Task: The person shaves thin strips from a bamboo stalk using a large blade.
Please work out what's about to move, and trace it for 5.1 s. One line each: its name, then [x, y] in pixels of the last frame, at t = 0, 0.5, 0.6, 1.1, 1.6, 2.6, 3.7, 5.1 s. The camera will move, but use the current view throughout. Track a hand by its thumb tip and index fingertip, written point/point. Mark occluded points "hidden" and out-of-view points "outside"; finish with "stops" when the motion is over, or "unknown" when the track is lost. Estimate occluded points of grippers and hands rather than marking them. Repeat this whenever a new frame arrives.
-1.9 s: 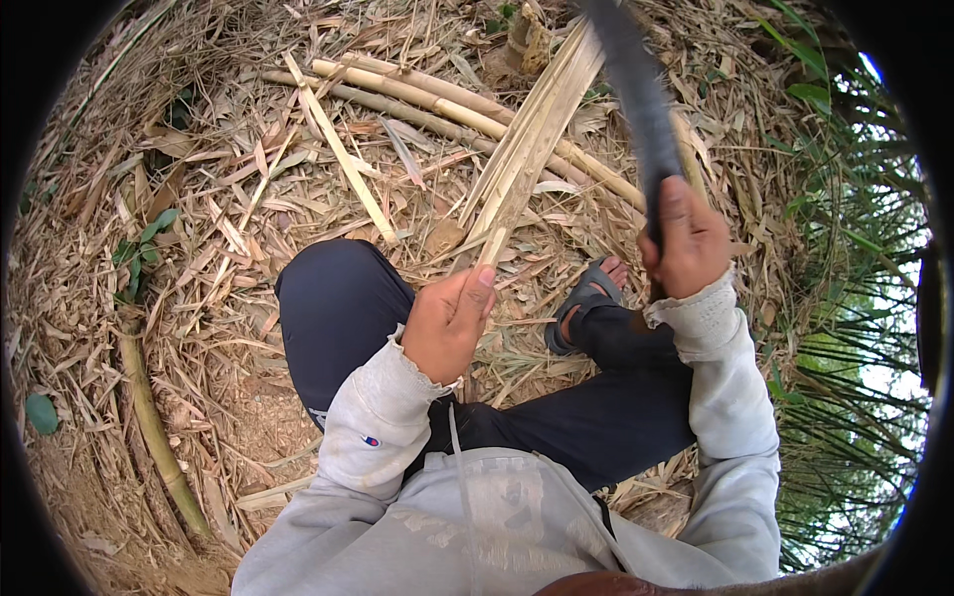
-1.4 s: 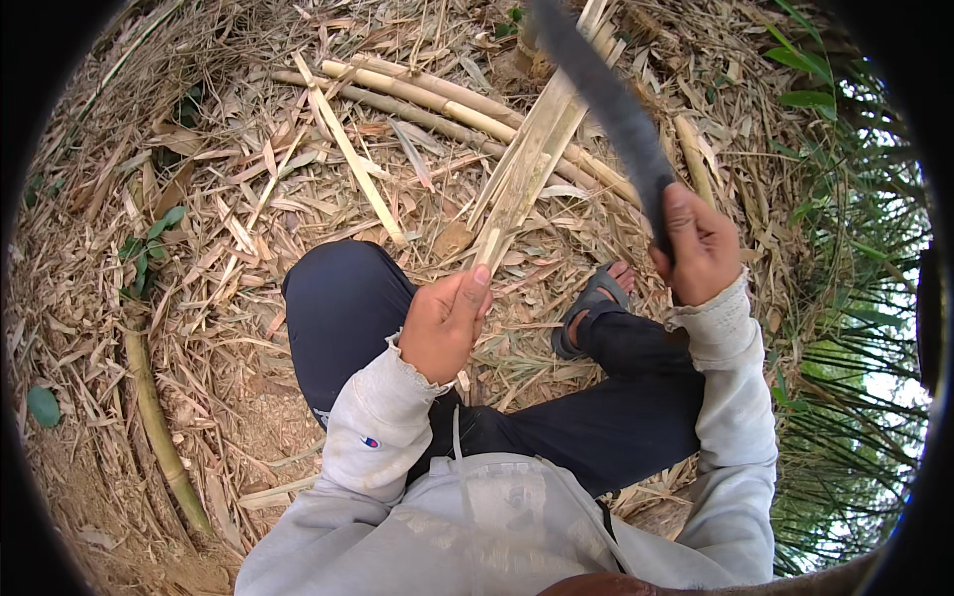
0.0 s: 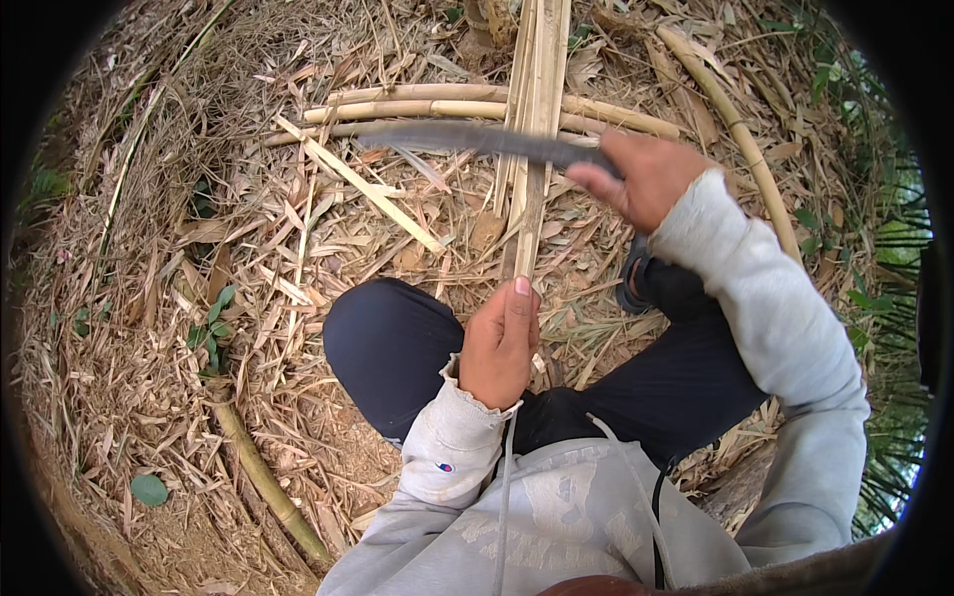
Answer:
machete with wooden handle: [514, 145] [491, 253] [492, 230] [483, 214] [599, 82] [547, 112] [565, 105] [444, 277]
long split bamboo strip: [528, 246] [505, 211] [501, 258] [503, 252] [536, 238] [514, 242] [524, 239] [484, 232]
left hand: [518, 280]/[530, 318] [494, 275]/[518, 314] [493, 271]/[516, 310] [491, 273]/[521, 302] [513, 268]/[550, 300] [495, 230]/[497, 227] [510, 262]/[539, 288] [468, 295]/[509, 304]
right hand: [558, 191]/[606, 170] [537, 259]/[594, 217] [535, 254]/[593, 213] [542, 230]/[601, 198] [539, 134]/[557, 149] [512, 185]/[546, 201] [528, 161]/[557, 187] [505, 303]/[555, 250]

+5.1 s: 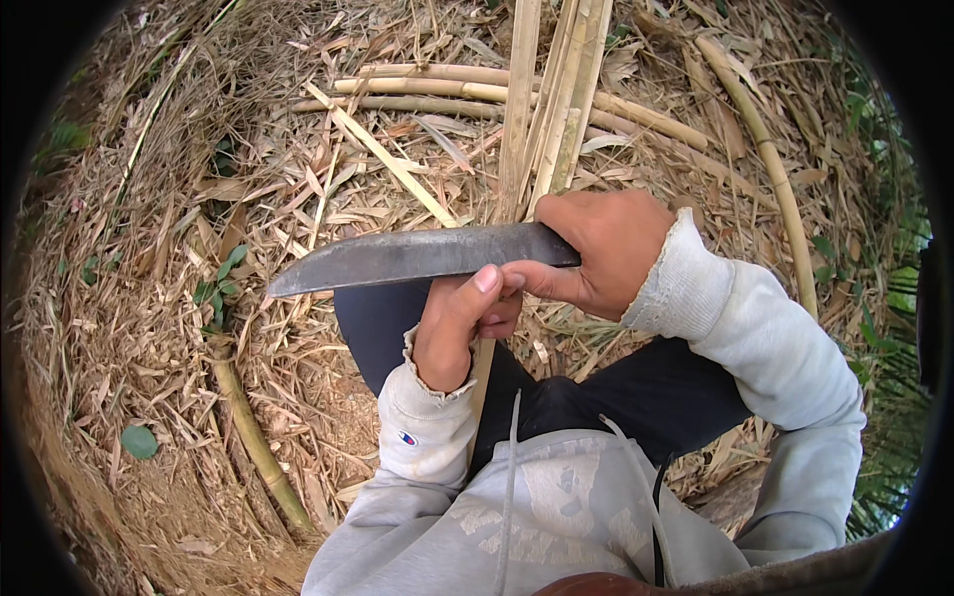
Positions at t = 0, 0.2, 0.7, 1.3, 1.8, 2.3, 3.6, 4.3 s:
machete with wooden handle: [462, 249] [456, 265] [472, 227] [488, 257] [631, 71] [514, 150] [705, 11] [650, 78]
long split bamboo strip: [507, 209] [502, 209] [512, 181] [516, 206] [526, 227] [535, 119] [561, 175] [584, 189]
left hand: [485, 268]/[524, 283] [466, 271]/[521, 288] [478, 245]/[518, 250] [506, 263]/[525, 278] [512, 254]/[541, 277] [551, 173]/[566, 205] [548, 203]/[573, 230] [554, 200]/[584, 247]
right hand: [520, 281]/[575, 236] [520, 292]/[572, 233] [536, 265]/[593, 218] [540, 281]/[591, 210] [657, 109]/[681, 151] [565, 199]/[625, 169] [741, 64]/[728, 124] [597, 145]/[612, 147]

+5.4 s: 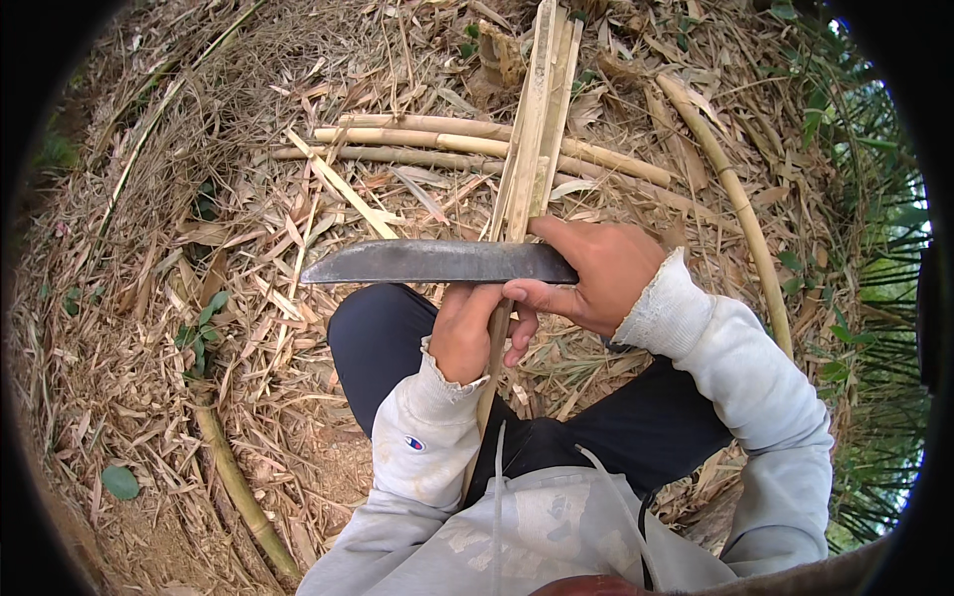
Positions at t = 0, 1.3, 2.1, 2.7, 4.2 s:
machete with wooden handle: [480, 261] [544, 185] [573, 128] [629, 78] [479, 213]
long split bamboo strip: [517, 223] [518, 240] [543, 262] [530, 257] [489, 174]
left hand: [502, 275]/[526, 291] [520, 266]/[534, 294] [534, 305]/[541, 335] [507, 285]/[543, 308] [497, 219]/[521, 229]
right hand: [523, 295]/[551, 245] [566, 225]/[616, 206] [605, 161]/[632, 183] [654, 89]/[655, 156] [526, 249]/[558, 201]

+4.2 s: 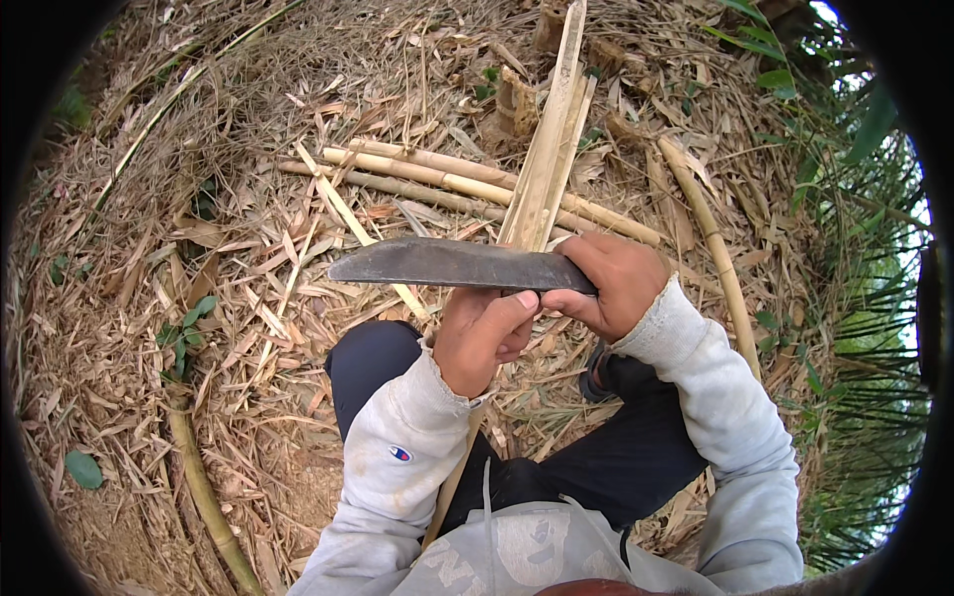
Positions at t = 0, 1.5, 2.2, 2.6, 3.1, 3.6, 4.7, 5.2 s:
machete with wooden handle: [499, 267] [501, 279] [510, 275] [626, 180] [508, 294] [564, 256] [567, 198] [609, 160]
long split bamboo strip: [520, 235] [542, 240] [548, 235] [549, 290] [541, 255] [540, 296] [542, 303] [531, 297]
left hand: [525, 279]/[541, 288] [552, 291]/[546, 289] [555, 287]/[550, 288] [543, 308]/[556, 328] [529, 305]/[545, 317] [535, 310]/[546, 330] [531, 336]/[538, 358] [520, 332]/[533, 356]
right hand: [541, 306]/[570, 263] [573, 242]/[583, 262] [578, 236]/[589, 251] [664, 185]/[664, 214] [565, 247]/[583, 271] [615, 216]/[625, 237] [613, 197]/[616, 219] [647, 172]/[651, 190]

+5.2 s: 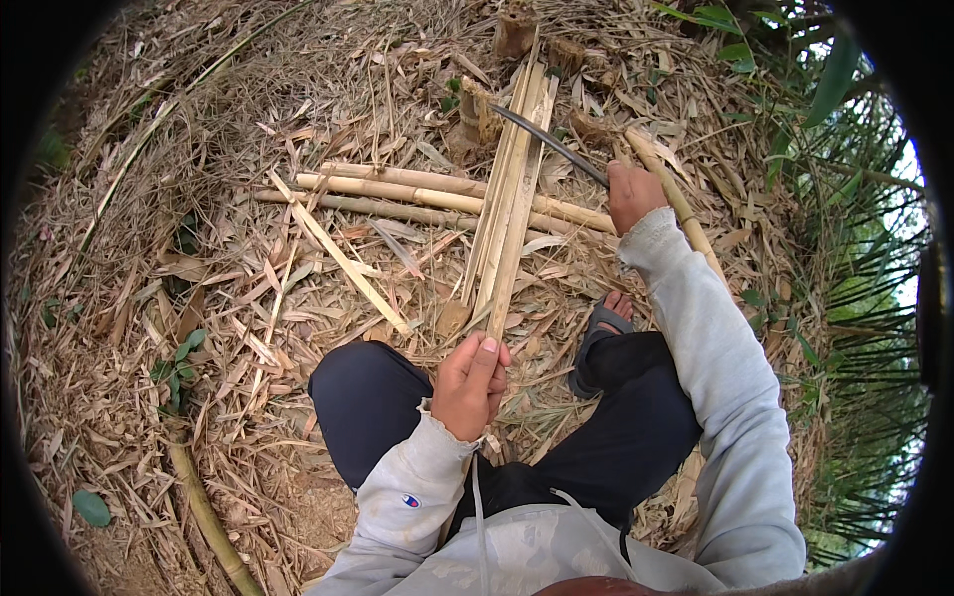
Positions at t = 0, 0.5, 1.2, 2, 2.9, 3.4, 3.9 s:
machete with wooden handle: [571, 156] [541, 154] [551, 194] [533, 191] [586, 169] [579, 163] [560, 182]
long split bamboo strip: [501, 301] [490, 296] [496, 299] [490, 301] [525, 308] [525, 316] [515, 318]
left hand: [493, 336]/[509, 359] [482, 323]/[503, 341] [492, 320]/[514, 334] [490, 322]/[502, 342] [517, 338]/[536, 357] [507, 355]/[522, 376] [507, 351]/[518, 372]
right hand: [610, 164]/[617, 181] [557, 170]/[559, 238] [567, 181]/[537, 230] [555, 193]/[553, 250] [557, 191]/[583, 211] [596, 169]/[585, 204] [580, 195]/[586, 220]

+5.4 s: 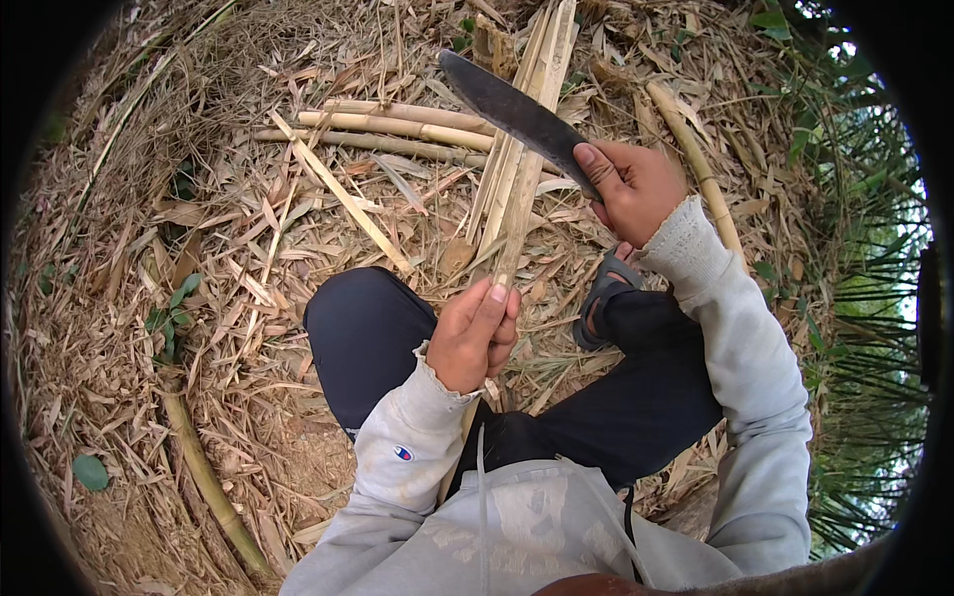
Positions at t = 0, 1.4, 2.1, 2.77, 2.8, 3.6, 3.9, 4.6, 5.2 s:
machete with wooden handle: [547, 133] [513, 175] [466, 250] [459, 270] [460, 272] [469, 262] [466, 265] [471, 262] [497, 233]
long split bamboo strip: [508, 256] [502, 254] [485, 273] [489, 249] [489, 249] [488, 232] [488, 235] [489, 236] [497, 210]
left hand: [499, 287]/[510, 313] [491, 274]/[505, 303] [492, 284]/[508, 301] [468, 278]/[496, 310] [469, 279]/[495, 311] [475, 278]/[491, 299] [478, 275]/[493, 300] [482, 270]/[500, 298] [494, 261]/[505, 287]
right hand: [564, 166]/[572, 190] [540, 205]/[551, 223] [514, 242]/[533, 255] [497, 308]/[530, 283] [497, 307]/[531, 280] [491, 289]/[544, 263] [492, 291]/[544, 270] [491, 289]/[546, 260] [513, 253]/[567, 218]

